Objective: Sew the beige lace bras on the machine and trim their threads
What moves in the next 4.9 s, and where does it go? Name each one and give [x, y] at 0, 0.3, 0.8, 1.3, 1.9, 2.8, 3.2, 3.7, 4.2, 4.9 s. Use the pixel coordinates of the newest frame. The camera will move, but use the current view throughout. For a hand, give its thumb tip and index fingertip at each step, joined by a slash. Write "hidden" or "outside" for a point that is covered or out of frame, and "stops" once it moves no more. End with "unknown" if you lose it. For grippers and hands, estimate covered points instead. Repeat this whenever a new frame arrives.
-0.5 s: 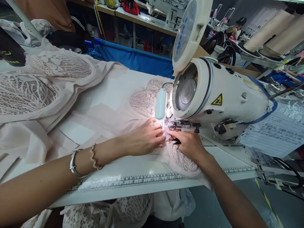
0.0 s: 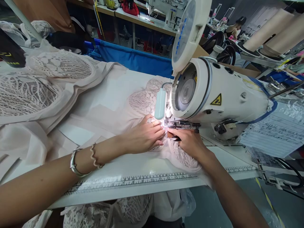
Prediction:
thread snips with black blades: [176, 139] [183, 145] [179, 144] [177, 139] [179, 140] [169, 170] [134, 144] [138, 108] [157, 165] outside
beige lace bra: [169, 148] [169, 150] [169, 149] [169, 144] [170, 142] [167, 135] stops
beige lace bra: [145, 98] [145, 98] [145, 98] [145, 98] [145, 98] [136, 90] [92, 70] [90, 67] hidden hidden
left hand: [164, 141]/[162, 137] [164, 142]/[160, 137] [163, 141]/[162, 140] [165, 143]/[163, 135] [164, 140]/[162, 134] [130, 68]/[131, 76] [43, 26]/[82, 28] [42, 23]/[84, 29] outside/[101, 186] outside
right hand: [183, 137]/[167, 131] [180, 141]/[174, 137] [186, 143]/[168, 133] [185, 138]/[170, 129] [187, 136]/[169, 132] [167, 164]/[159, 164] [134, 124]/[131, 143] [143, 97]/[140, 102] [140, 162]/[134, 172] outside

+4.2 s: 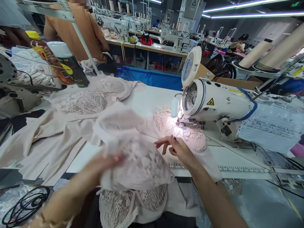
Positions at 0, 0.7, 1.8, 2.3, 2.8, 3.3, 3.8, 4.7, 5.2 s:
thread snips with black blades: [174, 144] outside [196, 212] outside outside outside outside outside [213, 215]
beige lace bra: [135, 161] outside outside outside outside outside outside outside [170, 227]
left hand: [131, 172]/[142, 152] [155, 215]/[154, 222] [153, 198]/[143, 207] [176, 224]/[175, 216] [170, 212]/[168, 211] [155, 206]/[151, 201] [152, 198]/[148, 196] [152, 204]/[149, 202] [148, 193]/[149, 195]
right hand: [165, 138]/[158, 151] outside outside/[188, 224] outside [188, 214]/[179, 217] [192, 221]/outside outside [203, 223]/[203, 227] [196, 198]/[199, 203]

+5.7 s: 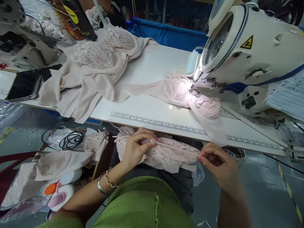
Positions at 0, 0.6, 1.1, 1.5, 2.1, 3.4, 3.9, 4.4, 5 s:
thread snips with black blades: [215, 160] [201, 164] [214, 161] [214, 160] [213, 161] [213, 160] [196, 158] [186, 157] [205, 117]
beige lace bra: [167, 154] [179, 167] [182, 163] [184, 164] [186, 165] [180, 161] [197, 183] [135, 155] [141, 149]
left hand: [158, 142]/[157, 143] [184, 160]/[179, 164] [183, 154]/[177, 159] [182, 154]/[175, 161] [189, 162]/[187, 157] [190, 148]/[186, 154] [188, 160]/[202, 157] [134, 147]/[123, 155] [179, 111]/[185, 107]
right hand: [200, 153]/[201, 160] [183, 157]/[188, 160] [197, 156]/[199, 160] [199, 152]/[204, 156] [197, 156]/[199, 162] [210, 156]/[200, 155] [182, 202]/[194, 196] [178, 154]/[183, 164] [203, 111]/[201, 111]

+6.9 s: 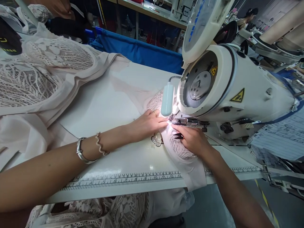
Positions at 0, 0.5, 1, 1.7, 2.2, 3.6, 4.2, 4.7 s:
thread snips with black blades: [179, 136] [184, 128] [183, 135] [179, 137] [177, 136] [182, 141] [184, 141] [184, 145]
beige lace bra: [169, 132] [171, 132] [171, 134] [167, 134] [166, 132] [157, 117] [158, 120] [157, 117]
left hand: [159, 123]/[164, 128] [167, 133]/[162, 132] [162, 138]/[169, 130] [160, 130]/[169, 126] [163, 125]/[168, 128] [156, 143]/[167, 139] [173, 177]/[176, 180] [164, 132]/[165, 137]
right hand: [185, 135]/[172, 126] [175, 130]/[178, 129] [188, 134]/[174, 126] [187, 135]/[173, 126] [183, 136]/[171, 127] [181, 132]/[169, 133] [184, 132]/[170, 131] [177, 134]/[172, 138]

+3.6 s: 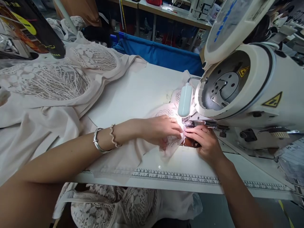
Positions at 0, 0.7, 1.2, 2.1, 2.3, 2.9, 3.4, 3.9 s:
beige lace bra: [171, 117] [172, 121] [172, 117] [169, 113] [167, 112] [167, 110] [166, 108] [165, 107]
left hand: [169, 143]/[179, 140] [186, 179]/[188, 183] [178, 133]/[178, 138] [176, 130]/[179, 133] [180, 133]/[177, 128] [178, 136]/[180, 139] [174, 128]/[183, 133] [175, 130]/[182, 133]
right hand: [195, 135]/[183, 135] [198, 135]/[183, 133] [192, 136]/[185, 140] [194, 134]/[185, 133] [194, 134]/[186, 137] [193, 135]/[189, 141] [198, 135]/[188, 138] [201, 136]/[187, 137]

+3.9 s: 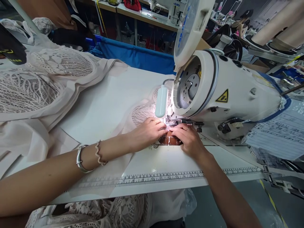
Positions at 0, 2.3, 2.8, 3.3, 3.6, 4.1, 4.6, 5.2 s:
thread snips with black blades: [181, 142] hidden hidden hidden [156, 157] [156, 166] [170, 164] [176, 129]
beige lace bra: [147, 109] [149, 96] stops
beige lace bra: [109, 213] hidden [144, 169] [150, 159] [148, 160] [148, 167] [161, 164] [172, 158]
left hand: [158, 131]/[166, 133] [87, 131]/[96, 118] [128, 193]/[146, 178] [149, 178]/[141, 188] [146, 173]/[148, 178] [131, 139]/[136, 138] [147, 151]/[153, 144] [166, 143]/[172, 142]

